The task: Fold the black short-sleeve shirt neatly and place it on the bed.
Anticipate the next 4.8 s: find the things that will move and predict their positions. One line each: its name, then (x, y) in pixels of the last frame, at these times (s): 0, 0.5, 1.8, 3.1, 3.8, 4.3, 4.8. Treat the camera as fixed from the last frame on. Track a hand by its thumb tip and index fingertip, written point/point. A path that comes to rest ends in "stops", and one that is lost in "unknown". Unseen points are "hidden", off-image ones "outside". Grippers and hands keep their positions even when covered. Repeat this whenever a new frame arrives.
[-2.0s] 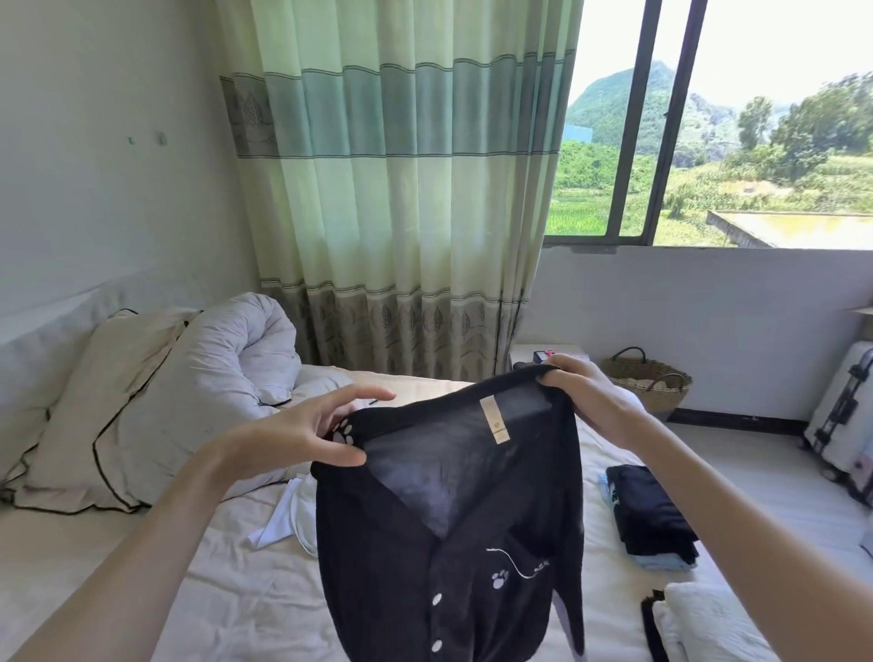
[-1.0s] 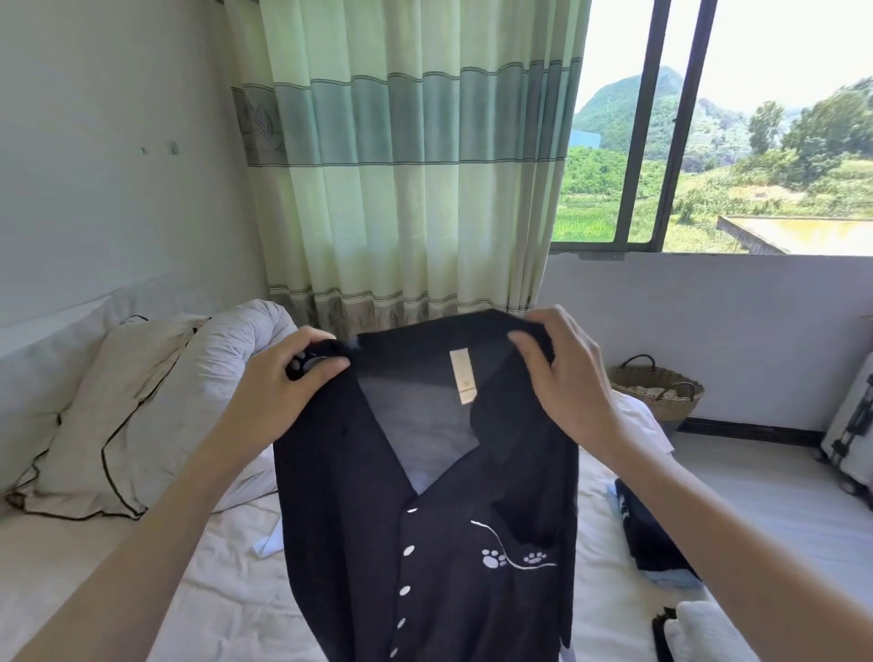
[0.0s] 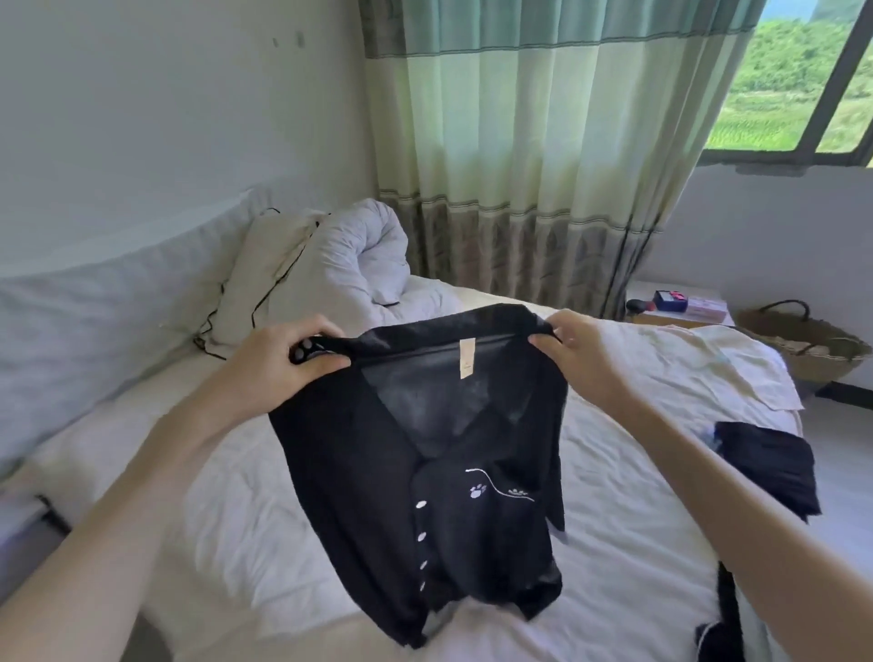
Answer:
black short-sleeve shirt with paw prints: (430, 478) (219, 562) (303, 462) (307, 500) (297, 485) (296, 477) (288, 469)
left hand: (348, 362)/(351, 352) (63, 358)/(46, 344) (283, 374)/(273, 375) (242, 453)/(243, 451) (229, 437)/(232, 423) (199, 435)/(199, 438) (193, 449)/(194, 447)
right hand: (532, 336)/(536, 344) (365, 340)/(393, 332) (350, 371)/(361, 378) (303, 503)/(311, 482) (293, 437)/(304, 429) (305, 399)/(310, 405) (272, 421)/(284, 408)

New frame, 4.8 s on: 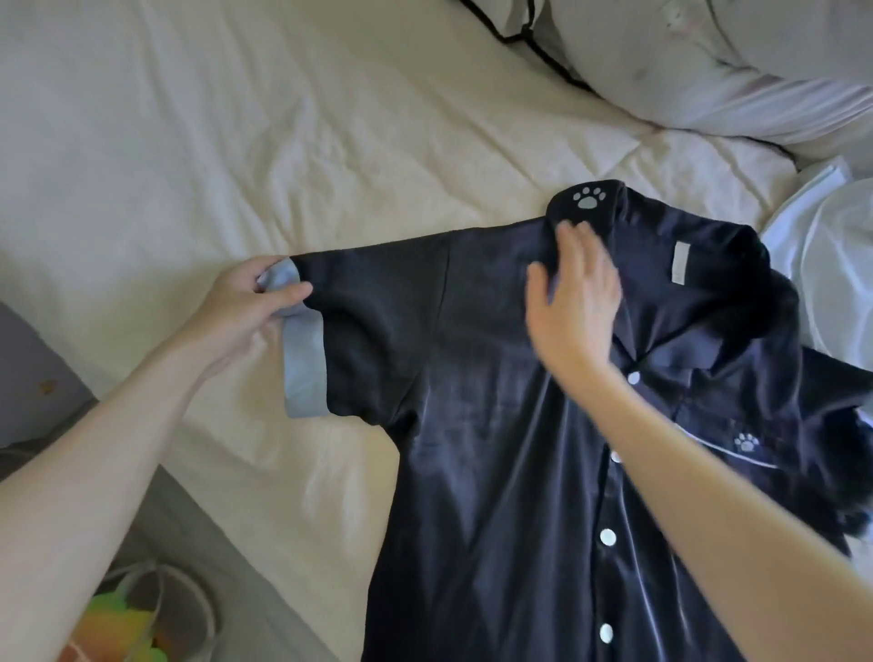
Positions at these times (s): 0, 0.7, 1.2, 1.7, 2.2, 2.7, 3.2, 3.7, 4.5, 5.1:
black short-sleeve shirt with paw prints: (600, 457) (626, 505) (634, 514) (634, 526) (634, 529) (639, 528) (692, 551) (684, 528) (683, 527) (664, 547)
left hand: (311, 278)/(311, 270) (349, 186)/(339, 212) (433, 360)/(415, 363) (433, 449)/(405, 425) (671, 549)/(687, 489) (685, 523)/(681, 476) (777, 335)/(746, 349) (794, 357)/(779, 360) (842, 354)/(830, 341) (766, 411)/(758, 371)
right hand: (535, 265)/(564, 226) (393, 407)/(380, 352) (556, 435)/(555, 457) (536, 497)/(529, 496) outside outside (766, 571)/(751, 551) (823, 528)/(813, 542) (837, 529)/(799, 526) (801, 574)/(792, 559)

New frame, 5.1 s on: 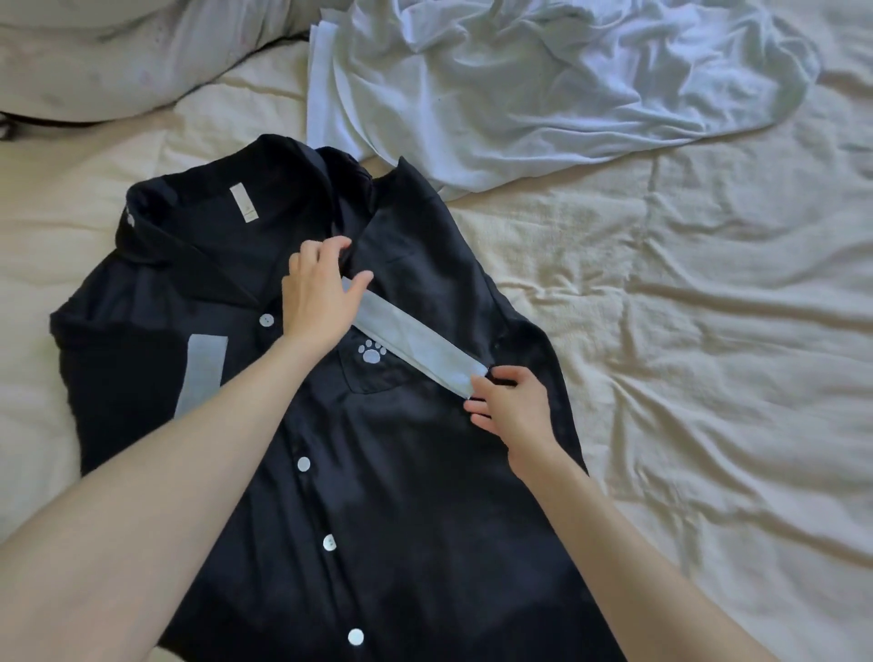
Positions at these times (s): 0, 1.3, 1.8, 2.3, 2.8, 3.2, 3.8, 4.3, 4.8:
black short-sleeve shirt with paw prints: (321, 444) (315, 490) (324, 496) (328, 559) (355, 621) outside (259, 497) (253, 349) (267, 343)
left hand: (366, 271)/(347, 242) (189, 637)/(160, 619) outside outside outside outside outside outside (83, 492)/(74, 491)
right hand: (477, 380)/(489, 369) (615, 592)/(634, 566) outside outside outside outside (726, 288)/(681, 319) (455, 79)/(444, 88) (513, 323)/(498, 338)

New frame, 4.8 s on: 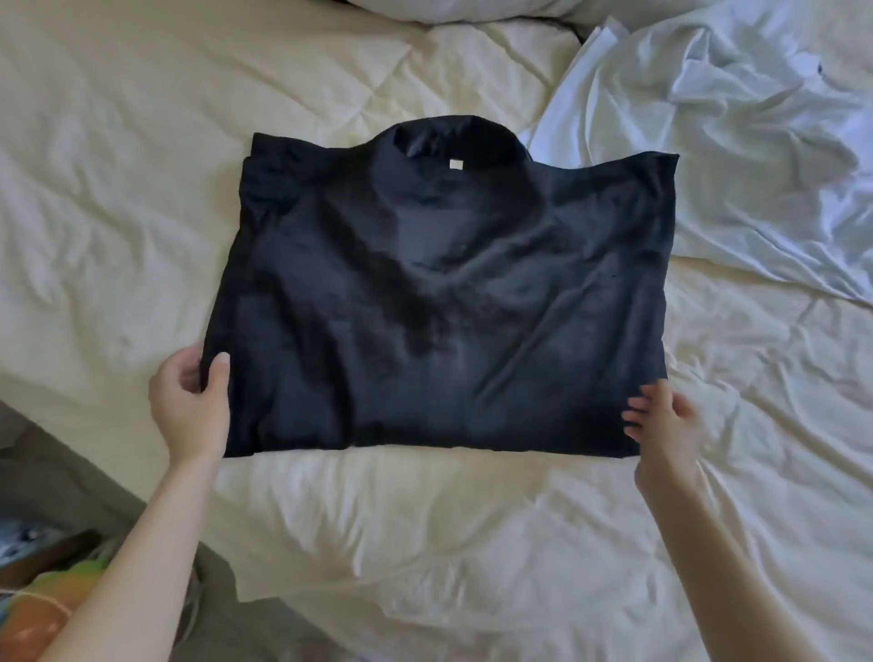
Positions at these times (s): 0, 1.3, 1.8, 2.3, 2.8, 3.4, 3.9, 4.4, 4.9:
black short-sleeve shirt with paw prints: (443, 300) (505, 575) (508, 617) (536, 629) (651, 643) (636, 594) (631, 584) outside outside
left hand: (220, 355)/(202, 348) outside outside outside outside outside outside outside (550, 613)/(544, 583)
right hand: (659, 385)/(640, 391) outside outside outside outside outside outside outside (775, 661)/outside

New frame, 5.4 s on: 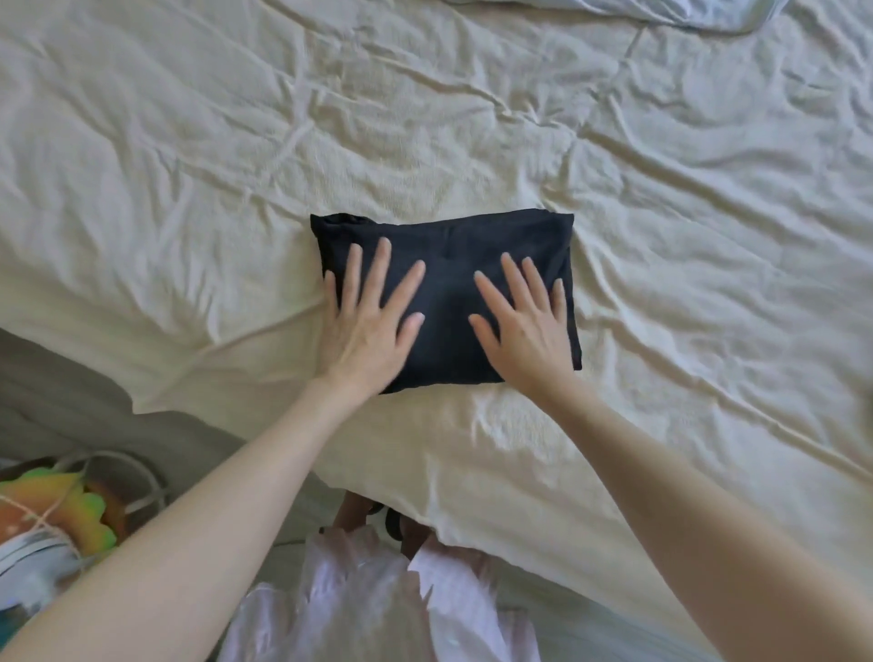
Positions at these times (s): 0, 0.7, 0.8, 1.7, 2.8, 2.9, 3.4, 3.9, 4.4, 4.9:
black short-sleeve shirt with paw prints: (447, 298) (447, 300) (449, 300) (545, 290) (522, 296) (521, 293) (512, 295) (586, 327) outside outside
left hand: (415, 314)/(413, 262) (363, 316)/(359, 331) (370, 323)/(364, 334) (532, 346)/(538, 312) (511, 230)/(503, 197) (500, 227)/(486, 188) (487, 231)/(488, 205) (538, 262)/(547, 228) outside outside
right hand: (476, 312)/(484, 268) (470, 358)/(469, 329) (442, 384)/(445, 345) (590, 346)/(592, 342) (556, 352)/(545, 357) (556, 345)/(549, 349) (556, 345)/(556, 342) (670, 380)/(670, 378) outside outside

